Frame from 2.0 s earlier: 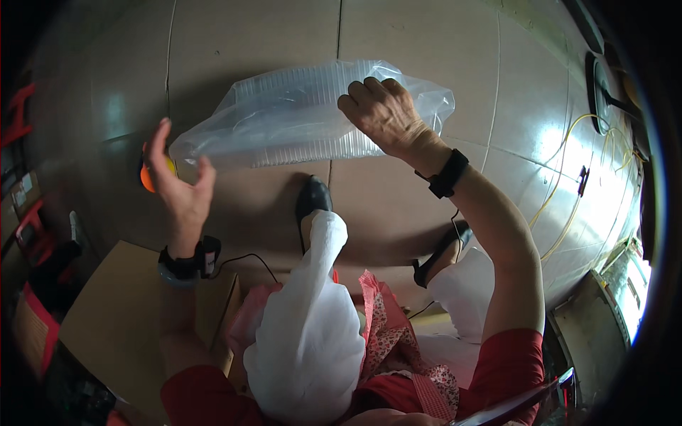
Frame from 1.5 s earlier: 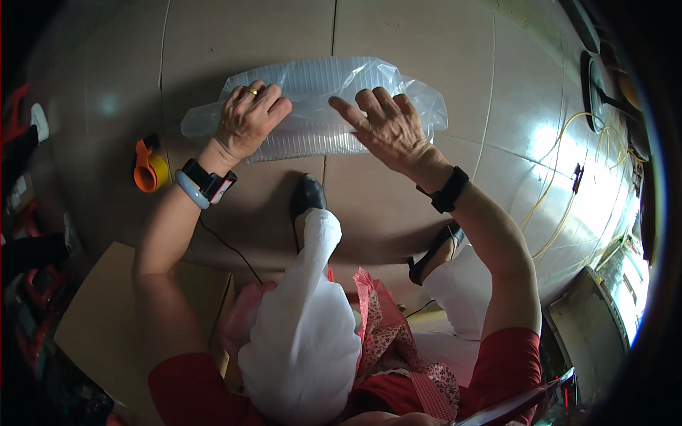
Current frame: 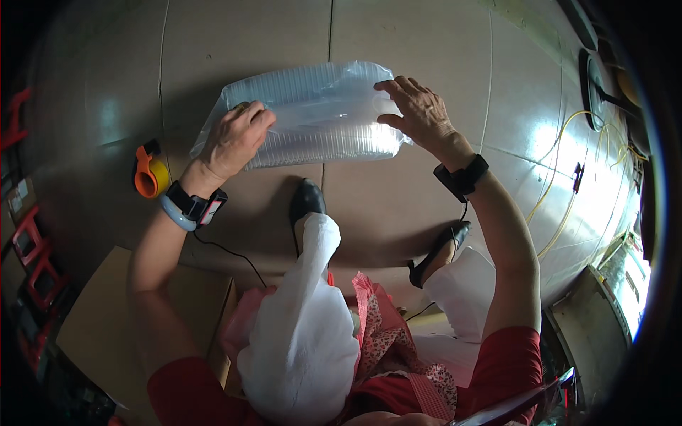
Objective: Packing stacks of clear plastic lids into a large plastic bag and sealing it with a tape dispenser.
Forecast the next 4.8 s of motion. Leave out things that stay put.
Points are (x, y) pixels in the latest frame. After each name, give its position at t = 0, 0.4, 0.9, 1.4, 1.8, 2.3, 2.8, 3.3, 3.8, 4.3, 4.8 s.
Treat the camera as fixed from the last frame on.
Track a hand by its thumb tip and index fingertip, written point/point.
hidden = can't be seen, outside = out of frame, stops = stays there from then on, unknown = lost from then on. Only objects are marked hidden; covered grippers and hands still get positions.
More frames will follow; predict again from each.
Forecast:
clear plastic bag of stacked lids: (309, 114) (305, 116) (313, 116) (315, 116) (315, 113) (302, 116) (301, 120) (320, 104) (334, 101) (320, 94) (334, 98)
orange and blue tape dispenser: (149, 171) (149, 171) (149, 171) (149, 171) (149, 171) (149, 171) (149, 171) (149, 171) (154, 169) (181, 156) (180, 139)
left hand: (265, 127)/(268, 119) (261, 150)/(265, 140) (314, 154)/(337, 119) (311, 156)/(333, 117) (311, 156)/(336, 119) (314, 155)/(334, 125) (324, 167)/(337, 128) (339, 164)/(353, 129) (346, 154)/(362, 122) (346, 153)/(362, 120) (341, 164)/(357, 129)
right hand: (382, 114)/(378, 87) (384, 110)/(375, 107) (368, 170)/(358, 147) (350, 169)/(353, 138) (345, 182)/(343, 150) (335, 158)/(339, 117) (254, 140)/(235, 120) (192, 182)/(179, 182) (172, 185)/(164, 185) (182, 180)/(187, 161) (178, 149)/(193, 135)

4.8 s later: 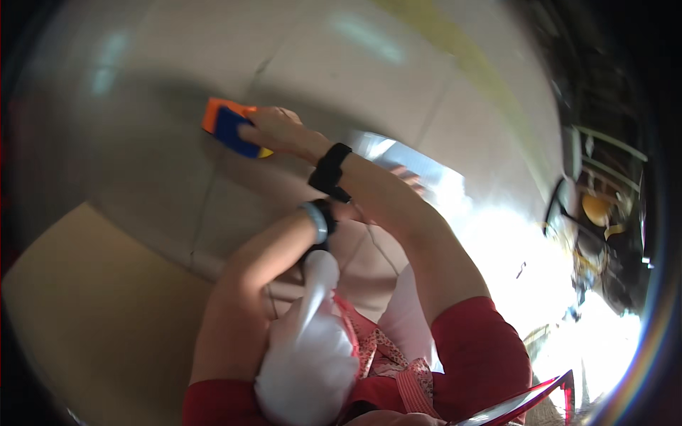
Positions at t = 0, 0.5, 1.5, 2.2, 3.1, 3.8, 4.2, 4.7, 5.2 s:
clear plastic bag of stacked lids: (410, 174) (386, 169) (400, 182) (409, 183) (382, 167) (396, 180) (394, 183) (406, 176) (422, 163)
orange and blue tape dispenser: (234, 128) (464, 205) (425, 195) (421, 193) (411, 222) (407, 227) (377, 266) (393, 214) (420, 242)
left hand: (383, 221)/(412, 201) (364, 206)/(397, 188) (400, 185)/(408, 176) (441, 159)/(432, 158) (411, 137)/(406, 128) (384, 211)/(417, 181) (376, 205)/(418, 178) (389, 181)/(417, 155) (381, 194)/(404, 164)
right hand: (246, 142)/(259, 133) (469, 228)/(454, 201) (422, 215)/(418, 195) (417, 222)/(412, 200) (409, 240)/(400, 227) (401, 241)/(394, 229) (378, 272)/(367, 268) (385, 216)/(384, 225) (417, 248)/(409, 246)

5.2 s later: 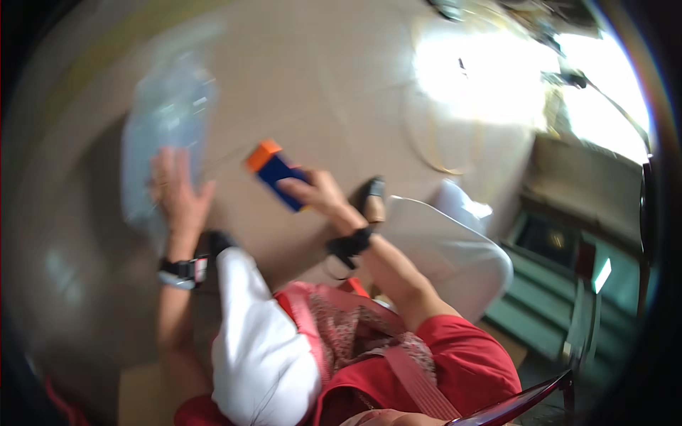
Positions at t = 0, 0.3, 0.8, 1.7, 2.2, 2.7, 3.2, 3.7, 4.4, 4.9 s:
clear plastic bag of stacked lids: (167, 144) (152, 153) (152, 153) (152, 153) (157, 143) (162, 146) (166, 143) (158, 157) (162, 158) (175, 180)
orange and blue tape dispenser: (279, 175) (206, 215) (171, 248) (161, 215) (171, 208) (233, 197) (210, 184) (299, 189) stops
left hand: (208, 181)/(183, 149) (195, 227)/(181, 210) (182, 215)/(192, 211) (130, 187)/(125, 186) (190, 210)/(148, 179) (188, 210)/(151, 178) (192, 204)/(200, 179) (96, 184)/(86, 175) (113, 271)/(120, 251) (122, 220)/(123, 209)
right hand: (281, 184)/(288, 184) (263, 217)/(265, 203) (244, 243)/(243, 223) (212, 206)/(220, 197) (216, 203)/(222, 192) (259, 195)/(265, 190) (222, 198)/(234, 186) (269, 158)/(274, 138) (204, 93)/(208, 96) (228, 181)/(232, 149)

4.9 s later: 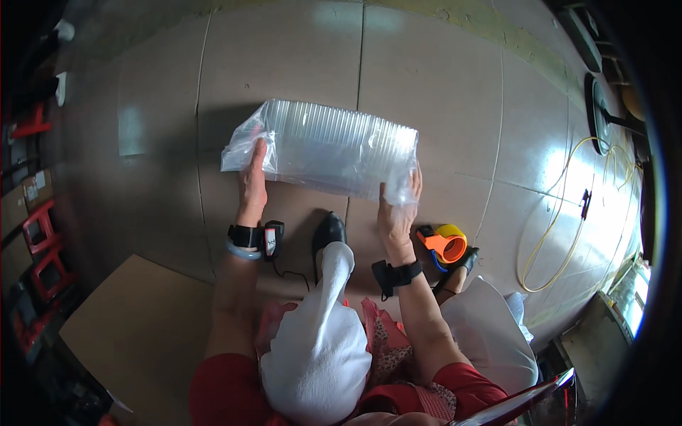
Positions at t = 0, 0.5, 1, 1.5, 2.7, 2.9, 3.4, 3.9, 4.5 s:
clear plastic bag of stacked lids: (330, 149) (336, 147) (335, 145) (330, 148) (315, 161) (312, 161) (288, 158) (295, 178) (295, 178)
orange and blue tape dispenser: (443, 244) (443, 244) (443, 244) (443, 244) (439, 231) (432, 221) (301, 153) (290, 168) (285, 167)
left hand: (255, 148)/(259, 137) (351, 180)/(314, 126) (331, 160)/(307, 127) (313, 161)/(310, 147) (320, 173)/(317, 170) (317, 173)/(313, 170) (316, 184)/(307, 184) (266, 115)/(283, 123) (231, 77)/(235, 83)
right hand: (382, 187)/(402, 163) (330, 175)/(365, 141) (346, 183)/(359, 146) (358, 163)/(365, 152) (432, 248)/(441, 241) (428, 239)/(423, 224) (325, 170)/(323, 161) (314, 195)/(318, 170) (308, 192)/(318, 171)

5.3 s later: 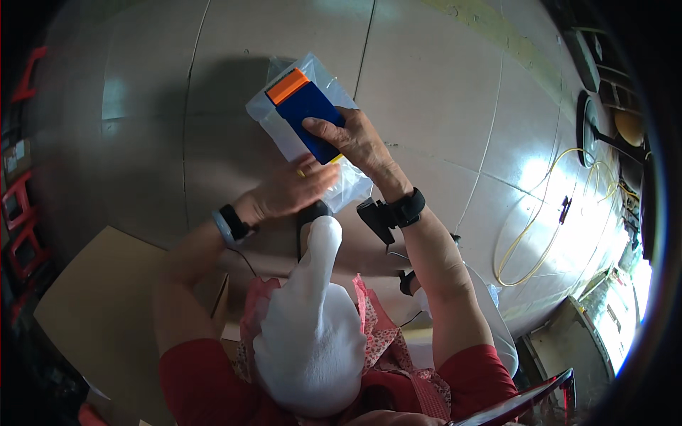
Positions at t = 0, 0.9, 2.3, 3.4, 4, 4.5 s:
clear plastic bag of stacked lids: (293, 136) (318, 131) (310, 123) (315, 124) (313, 117) (264, 118)
orange and blue tape dispenser: (307, 114) (388, 234) (431, 232) stops
left hand: (319, 204)/(338, 190) (303, 180)/(312, 158) (312, 150)/(305, 147) (316, 133)/(320, 130) (329, 129)/(329, 129) (213, 132)/(226, 132)
right hand: (304, 123)/(311, 119) (385, 244)/(388, 237) (331, 141)/(336, 137) (339, 145)/(339, 143) (341, 146)/(352, 128) (400, 161)/(395, 148)

